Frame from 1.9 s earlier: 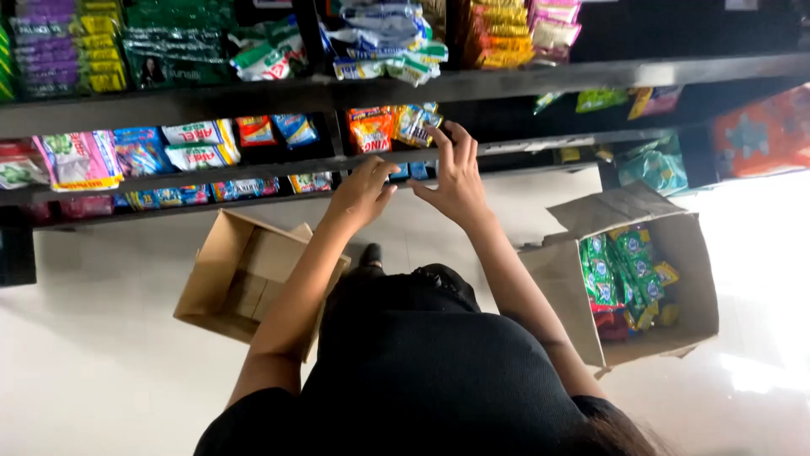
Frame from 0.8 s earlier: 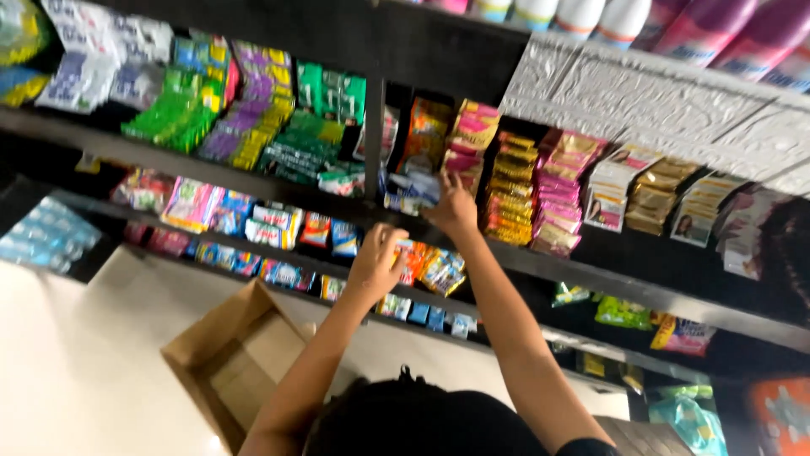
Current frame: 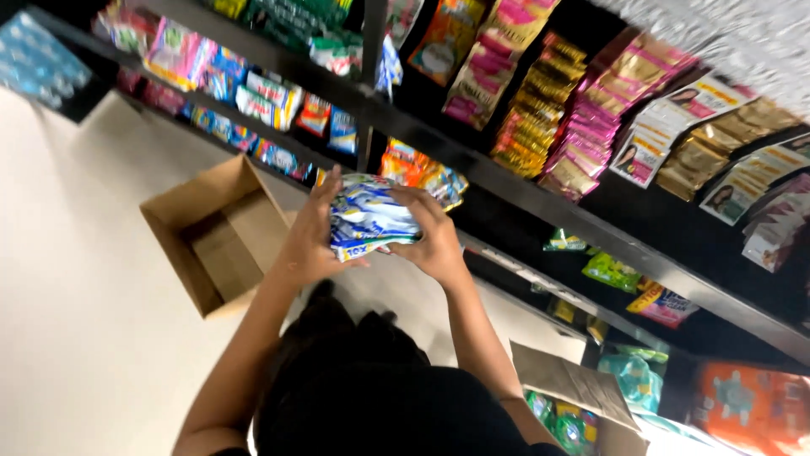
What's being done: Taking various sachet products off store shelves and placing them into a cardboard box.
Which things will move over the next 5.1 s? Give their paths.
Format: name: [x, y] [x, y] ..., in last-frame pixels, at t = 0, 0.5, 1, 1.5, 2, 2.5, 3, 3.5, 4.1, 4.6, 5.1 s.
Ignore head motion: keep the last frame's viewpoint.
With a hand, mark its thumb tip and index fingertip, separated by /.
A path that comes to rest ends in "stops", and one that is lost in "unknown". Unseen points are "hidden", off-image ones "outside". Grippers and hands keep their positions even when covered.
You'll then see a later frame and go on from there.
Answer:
thick stack of white and blue Ariel sachets: [371, 217] [277, 228] [208, 239] [232, 241] [267, 251] [240, 234] stops
small bunch of white, green and blue Ariel sachets: [338, 52] hidden hidden hidden hidden hidden [340, 22] [358, 32] [257, 90] [141, 202] [247, 233]
open brown cardboard box: [221, 236] [221, 236] [221, 236] [229, 241] [223, 233] [216, 223] stops
left hand: [372, 266]/[338, 182] [302, 271]/[278, 215] [213, 267]/[197, 235] [237, 247]/[239, 249] [275, 267]/[260, 267] [262, 163]/[249, 143] [334, 48]/[331, 14] [353, 54]/[359, 24] [251, 123]/[238, 87] [167, 229]/[149, 217] [263, 249]/[259, 257]
right hand: [387, 248]/[394, 193] [315, 258]/[300, 211] [231, 247]/[239, 220] [294, 255]/[293, 246] [286, 269]/[290, 248] [300, 193]/[301, 171] [352, 99]/[360, 71] [342, 82]/[349, 53] [278, 125]/[316, 78] [280, 234]/[278, 228] [292, 252]/[290, 250]

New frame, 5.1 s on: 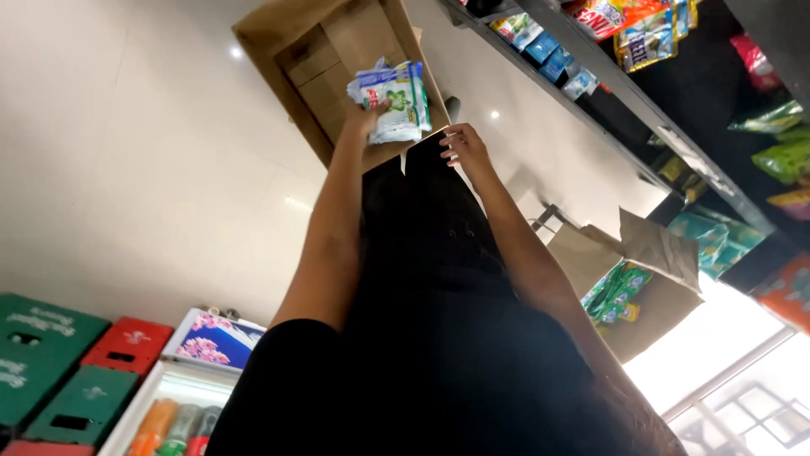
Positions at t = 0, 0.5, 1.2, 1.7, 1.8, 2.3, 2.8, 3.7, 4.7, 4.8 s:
small bunch of white, green and blue Ariel sachets: [391, 100] [410, 91] stops
left hand: [390, 102]/[380, 107] [413, 124]/[398, 107] [682, 136]/[688, 126] outside outside outside outside [784, 16]/outside [774, 29]/outside [767, 36]/outside
right hand: [452, 138]/[446, 130] [455, 138]/[449, 132] [710, 141]/[715, 131] outside outside outside outside outside outside outside

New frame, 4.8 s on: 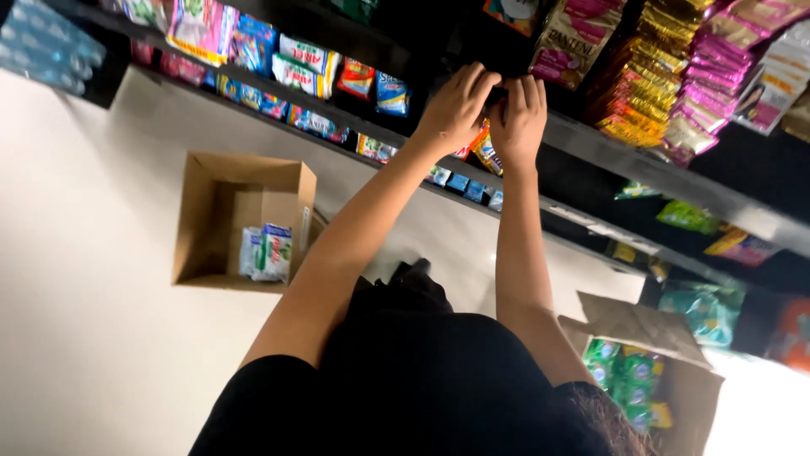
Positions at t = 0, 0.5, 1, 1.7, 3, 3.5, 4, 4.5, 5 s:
bunch of orange sachets: [511, 13] [511, 13] [511, 13] [511, 13] outside outside outside outside [505, 13]
left hand: [477, 110]/[495, 78] [480, 115]/[504, 86] [482, 112]/[499, 86] [450, 79]/[458, 66] outside outside outside outside outside
right hand: [502, 100]/[505, 86] [507, 94]/[516, 83] [496, 97]/[508, 84] [504, 77]/[505, 57] outside outside outside outside outside

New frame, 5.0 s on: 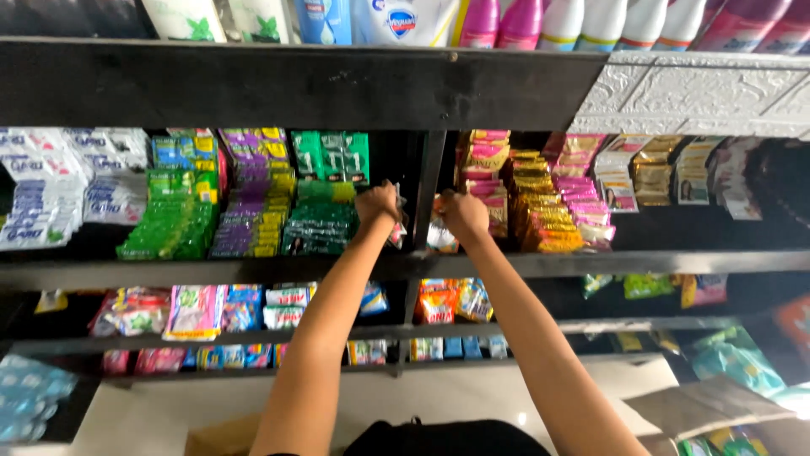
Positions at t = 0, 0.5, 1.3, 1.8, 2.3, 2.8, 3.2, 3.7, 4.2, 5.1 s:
bunch of pink and white sachets: [395, 218] [365, 275] outside outside outside [266, 450] stops
bunch of orange sachets: [442, 224] [488, 243] [285, 442] [276, 455] [277, 437] [266, 420] hidden hidden hidden hidden
left hand: [390, 190]/[385, 194] [365, 263]/[342, 259] outside outside outside outside/[265, 454] [358, 411]/[357, 400] [481, 303]/[479, 294] [479, 226]/[477, 219] [468, 232]/[449, 206]
right hand: [439, 210]/[446, 202] [495, 246]/[505, 232] [307, 438]/[316, 418] outside/[300, 438] [294, 448]/[303, 418] [303, 431]/[299, 422] [394, 385]/[390, 379] [518, 298]/[514, 289] [487, 232]/[492, 206] [468, 213]/[471, 189]

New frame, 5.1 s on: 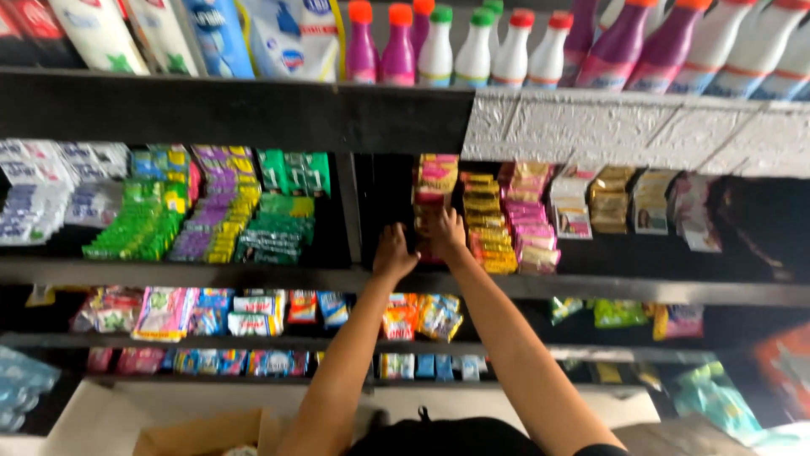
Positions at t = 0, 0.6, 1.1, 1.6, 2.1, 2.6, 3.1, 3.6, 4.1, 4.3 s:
small bunch of pink and gold Pantene sachets: [429, 222] [421, 244] [417, 216] [415, 205] [413, 238] [377, 307] outside outside outside [224, 441]
large bunch of pink and gold Pantene sachets: [437, 175] [437, 175] [422, 162] [419, 161] [417, 210] [429, 232] [309, 356] [207, 417] [193, 417] [203, 422]
left hand: [419, 253]/[402, 227] [421, 250]/[413, 234] [406, 209]/[403, 203] [400, 207]/[401, 196] [396, 242]/[396, 231] [380, 317]/[363, 314] outside outside outside outside
right hand: [426, 234]/[430, 211] [416, 249]/[418, 212] [421, 151]/[428, 126] [416, 171]/[423, 132] [414, 203]/[413, 185] [447, 251]/[467, 221] [333, 344]/[332, 315] [228, 402]/[223, 370] [215, 407]/[211, 379] [220, 412]/[220, 382]

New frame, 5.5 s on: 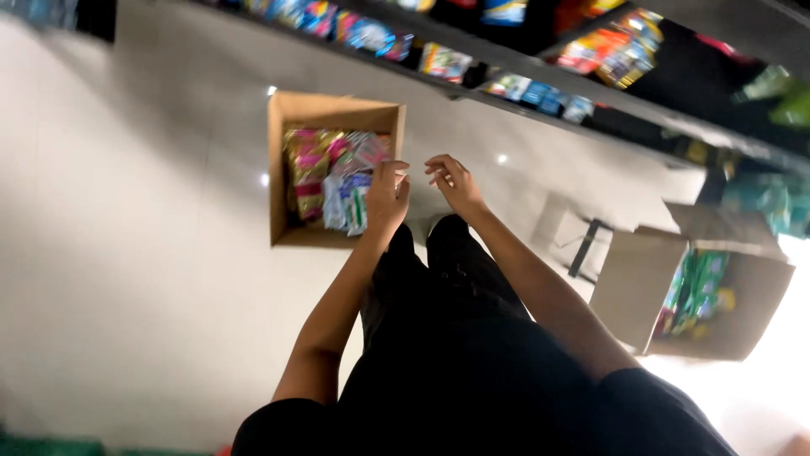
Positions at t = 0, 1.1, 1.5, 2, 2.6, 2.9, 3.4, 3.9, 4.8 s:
left hand: [406, 180]/[404, 167] outside outside outside outside outside outside outside outside
right hand: [436, 175]/[428, 162] outside outside outside outside outside outside outside outside

